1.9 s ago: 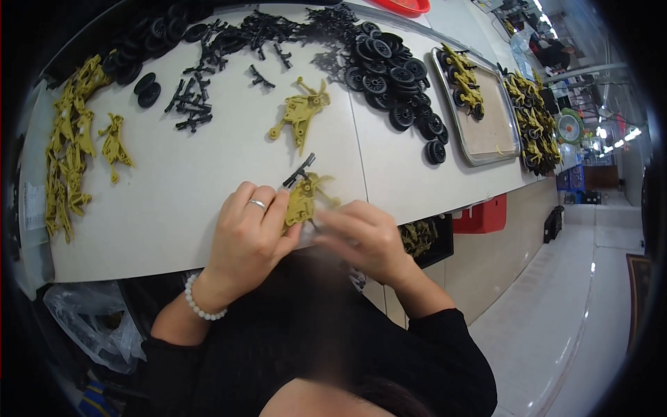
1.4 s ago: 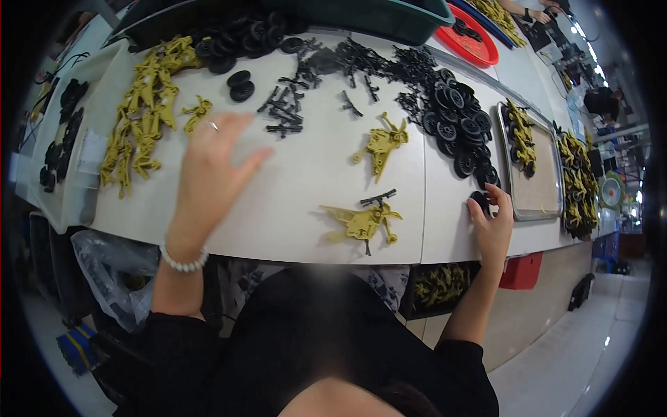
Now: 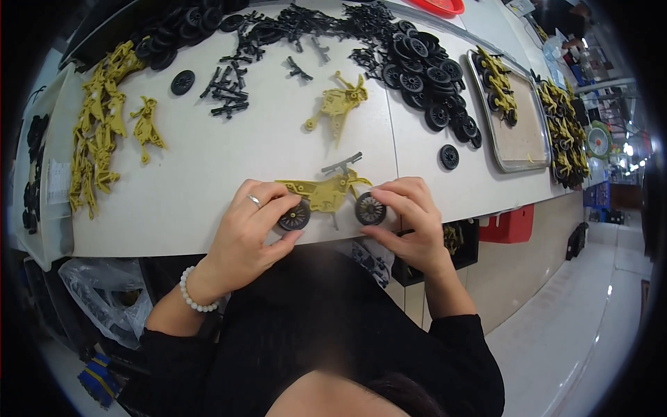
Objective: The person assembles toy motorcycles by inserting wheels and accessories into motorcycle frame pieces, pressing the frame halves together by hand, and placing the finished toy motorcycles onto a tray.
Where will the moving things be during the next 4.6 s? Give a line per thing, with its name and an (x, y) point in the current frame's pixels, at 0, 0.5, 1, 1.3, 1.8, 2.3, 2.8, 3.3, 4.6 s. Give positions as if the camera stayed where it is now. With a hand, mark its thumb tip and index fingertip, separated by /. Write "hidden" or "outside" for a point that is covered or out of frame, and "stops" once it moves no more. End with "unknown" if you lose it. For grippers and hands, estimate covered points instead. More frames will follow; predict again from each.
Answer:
yellow motorcycle frame half: (338, 103) (338, 103) (330, 90) (334, 189) (332, 192) (331, 189) (331, 188) (328, 190) (330, 207)
black toy wheel: (293, 214) (294, 213) (291, 214) hidden hidden hidden hidden hidden (286, 228)
left hand: (292, 231)/(296, 201) (295, 233)/(296, 195) (288, 215)/(277, 169) (306, 210)/(314, 163) (312, 220)/(314, 186) unknown
right hand: (369, 225)/(375, 189) (376, 211)/(377, 181) (363, 97)/(348, 83) (357, 181)/(332, 169) (354, 200)/(345, 164) (351, 193)/(346, 161) (353, 193)/(347, 162) (352, 188)/(365, 168) (346, 197)/(341, 183)

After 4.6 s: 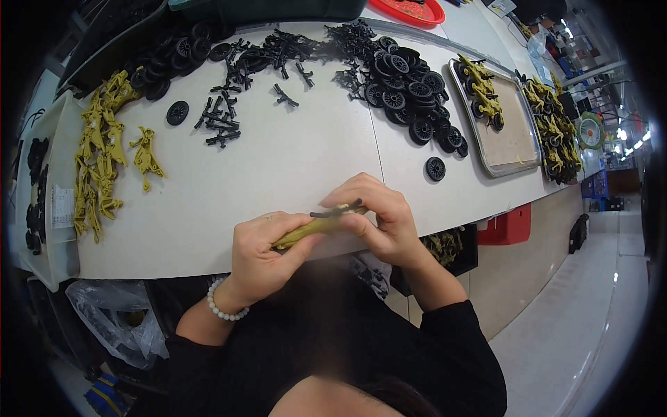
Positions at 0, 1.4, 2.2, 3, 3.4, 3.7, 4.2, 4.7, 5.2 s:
yellow motorcycle frame half with black handlebar: (318, 223) (298, 202) (522, 92) (507, 89) (492, 76) stops
yellow motorcycle frame half: (318, 228) (296, 210) (524, 91) (508, 86) (493, 75) stops
black toy wheel: (281, 248) hidden (508, 87) hidden hidden hidden hidden hidden hidden
black toy wheel: hidden (338, 198) (532, 108) (514, 95) (505, 89) stops
yellow motorcycle frame half: hidden hidden hidden hidden hidden hidden (114, 130) (250, 156) (316, 178)
yellow motorcycle frame half: hidden hidden hidden hidden hidden hidden (117, 126) (249, 164) (308, 183)
left hand: (316, 237)/(311, 216) (295, 223)/(294, 208) (275, 236)/(258, 195) (288, 230)/(271, 195) (230, 211)/(207, 184) (115, 163)/(104, 142) (126, 143)/(128, 139) (215, 191)/(213, 156) (292, 211)/(307, 153)
right hand: (335, 217)/(330, 203) (321, 235)/(331, 169) (532, 96)/(530, 93) (515, 87)/(523, 84) (425, 109)/(421, 89) (314, 166)/(308, 151) (317, 183)/(310, 169) (299, 160)/(290, 114) (323, 189)/(321, 144)

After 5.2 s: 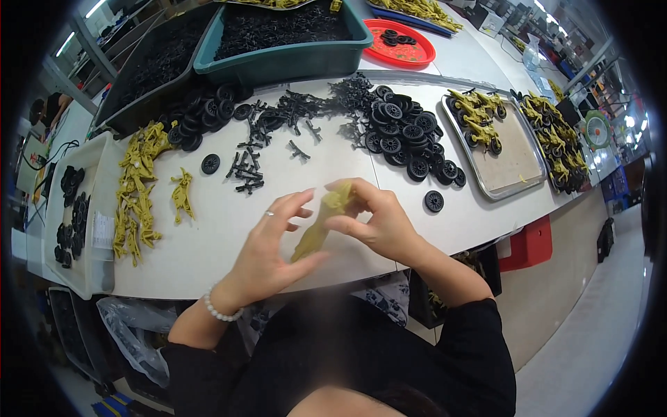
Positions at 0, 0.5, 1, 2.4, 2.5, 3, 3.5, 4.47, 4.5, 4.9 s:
yellow motorcycle frame half: (325, 217) (324, 219) (329, 226) (348, 230) (348, 232) (352, 231) (352, 230) (346, 244) (348, 245) (349, 250)
yellow motorcycle frame half: (320, 221) (315, 216) (322, 223) (268, 238) stops
black toy handlebar: (299, 151) (299, 151) (299, 151) (299, 151) (299, 151) (299, 151) (299, 151) (325, 190) (327, 193) (345, 198)
small black toy kickstand: hidden hidden hidden (370, 185) (369, 224) (366, 240) (363, 242) (352, 266) stops
left hand: (306, 243)/(314, 196) (319, 243)/(323, 192) (307, 239)/(309, 229) (338, 264)/(336, 237) (338, 262)/(337, 237) (342, 262)/(341, 236) (341, 261)/(340, 238) (333, 265)/(333, 240) (333, 265)/(334, 241) (331, 267)/(341, 248)
right hand: (331, 225)/(328, 188) (338, 225)/(332, 208) (338, 234)/(345, 232) (370, 193)/(368, 180) (374, 227)/(372, 212) (375, 248)/(364, 238) (373, 252)/(361, 240) (338, 191)/(325, 180) (345, 199)/(331, 189) (360, 199)/(364, 189)

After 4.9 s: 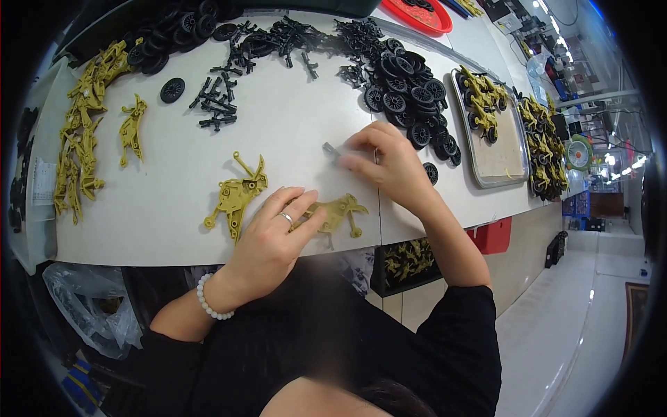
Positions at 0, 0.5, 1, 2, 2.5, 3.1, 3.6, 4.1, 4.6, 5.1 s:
yellow motorcycle frame half: (237, 195) (237, 195) (237, 195) (237, 195) (237, 195) (237, 195) (237, 195) (237, 195) (235, 182) (339, 195)
black toy wheel: (173, 91) (173, 91) (173, 91) (173, 91) (199, 113) (290, 227) (300, 227) (294, 220) stops
black toy wheel: (429, 173) (429, 173) (429, 173) (407, 179) (367, 220) (358, 224) (361, 218) stops
black toy handlebar: (335, 152) (344, 186) (337, 193) (341, 179) stops
left hand: (304, 232)/(320, 212) (295, 236)/(318, 218) (296, 237)/(319, 219) (161, 113)/(155, 87) (195, 135)/(201, 100) (283, 246)/(292, 215) (299, 246)/(304, 216) (290, 244)/(294, 213) (219, 207)/(223, 176) (308, 230)/(321, 185)
right hand: (348, 156)/(353, 144) (353, 193)/(345, 183) (346, 198)/(343, 188) (404, 195)/(410, 162) (373, 237)/(368, 200) (360, 243)/(356, 206) (362, 236)/(362, 202) (362, 233)/(363, 199) (366, 211)/(375, 176) (362, 202)/(361, 163)

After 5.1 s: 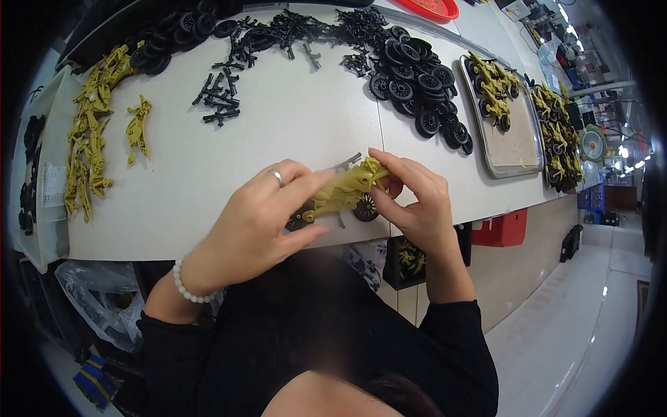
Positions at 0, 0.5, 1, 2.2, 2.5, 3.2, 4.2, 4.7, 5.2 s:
yellow motorcycle frame half: (333, 200) (333, 200) (332, 199) (331, 201) (333, 205) (324, 208) (290, 182) (294, 179) (287, 194)
yellow motorcycle frame half: (344, 186) (333, 193) (331, 193) (331, 208) (333, 211) (326, 214) (293, 182) (296, 179) (291, 196)
black toy wheel: (298, 217) hidden hidden hidden hidden (280, 228) (294, 231) (299, 231) (300, 229)
black toy wheel: (366, 207) (366, 207) (364, 206) (392, 203) (393, 206) (380, 203) (332, 156) (333, 151) (338, 164)
black toy handlebar: (347, 163) (347, 163) (341, 164) (359, 186) (365, 188) (331, 190) (264, 154) (265, 152) (254, 179)
small black toy kickstand: (341, 221) (341, 221) (339, 220) hidden hidden hidden (320, 198) (329, 195) (329, 199)
left hand: (313, 222)/(325, 176) (300, 217)/(312, 181) (302, 218)/(311, 181) (316, 220)/(318, 199) (319, 224)/(318, 199) (319, 227)/(320, 208) (294, 187)/(307, 184) (291, 179)/(308, 186) (301, 204)/(300, 181)
right hand: (370, 192)/(367, 153) (355, 203)/(358, 165) (347, 192)/(363, 169) (351, 210)/(347, 182) (356, 211)/(349, 183) (344, 216)/(340, 192) (328, 206)/(325, 194) (327, 202)/(327, 188) (314, 210)/(318, 188)

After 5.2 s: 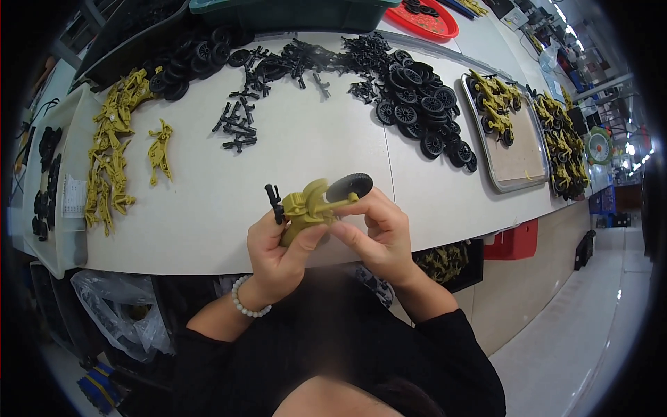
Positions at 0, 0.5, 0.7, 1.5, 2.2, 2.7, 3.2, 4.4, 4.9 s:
yellow motorcycle frame half: (303, 216) (308, 203) (309, 203) (362, 221) (516, 104) (512, 104) (506, 102) (516, 101) (516, 101)
yellow motorcycle frame half: (307, 218) (311, 203) (312, 203) (364, 226) (517, 102) (513, 102) (506, 100) (517, 100) (517, 100)
black toy wheel: (349, 189) (343, 176) (342, 174) (404, 213) (525, 120) (526, 118) (517, 114) (529, 118) (529, 118)
black toy handlebar: (275, 203) (278, 182) (280, 182) (326, 204) (531, 97) (530, 96) hidden hidden hidden
small black toy kickstand: (342, 220) (341, 223) (341, 218) (352, 242) hidden hidden hidden hidden hidden
left hand: (316, 225)/(315, 204) (306, 210)/(319, 202) (303, 204)/(317, 201) (338, 242)/(333, 217) (296, 243)/(288, 209) (302, 247)/(294, 212) (302, 243)/(293, 210) (117, 117)/(95, 113) (105, 96)/(107, 91)
right hand: (329, 230)/(332, 210) (330, 241)/(332, 207) (333, 233)/(335, 204) (360, 228)/(355, 189) (527, 108)/(525, 108) (524, 110)/(525, 106) (517, 108)/(519, 102) (371, 191)/(365, 183) (375, 189)/(368, 182)

